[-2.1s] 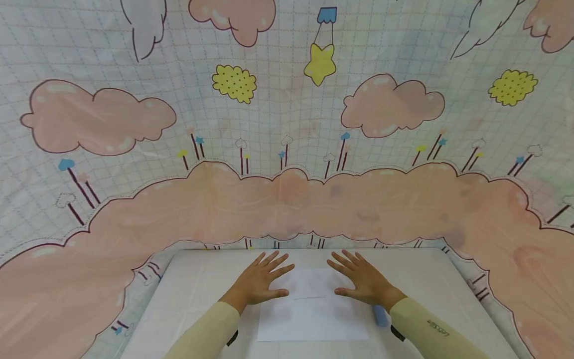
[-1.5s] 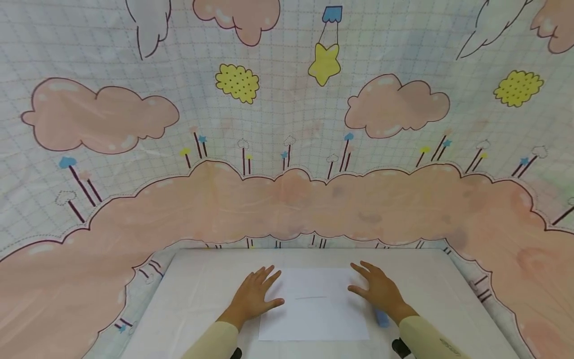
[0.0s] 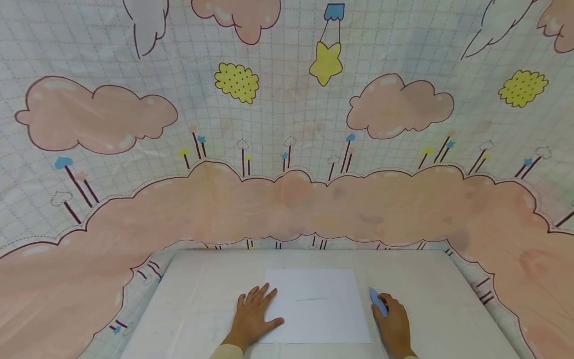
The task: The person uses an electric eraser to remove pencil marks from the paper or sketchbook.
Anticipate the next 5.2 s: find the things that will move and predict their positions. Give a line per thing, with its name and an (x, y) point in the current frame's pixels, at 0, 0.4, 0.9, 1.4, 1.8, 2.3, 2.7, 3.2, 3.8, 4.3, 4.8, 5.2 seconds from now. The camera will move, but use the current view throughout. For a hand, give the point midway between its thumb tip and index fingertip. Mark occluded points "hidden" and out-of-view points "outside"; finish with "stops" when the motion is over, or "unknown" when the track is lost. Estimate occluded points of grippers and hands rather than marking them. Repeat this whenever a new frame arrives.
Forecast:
light blue electric eraser: (378, 303) (379, 303) (379, 303) (379, 302) (379, 301) (364, 300) (354, 301) (347, 301) stops
left hand: (275, 304) (276, 304) (279, 303) (286, 303) (286, 303) (287, 304) (288, 305) (288, 305) (288, 303) (293, 301) stops
right hand: (369, 301) (369, 301) (369, 302) (369, 302) (369, 301) (354, 299) (343, 300) (335, 300) stops

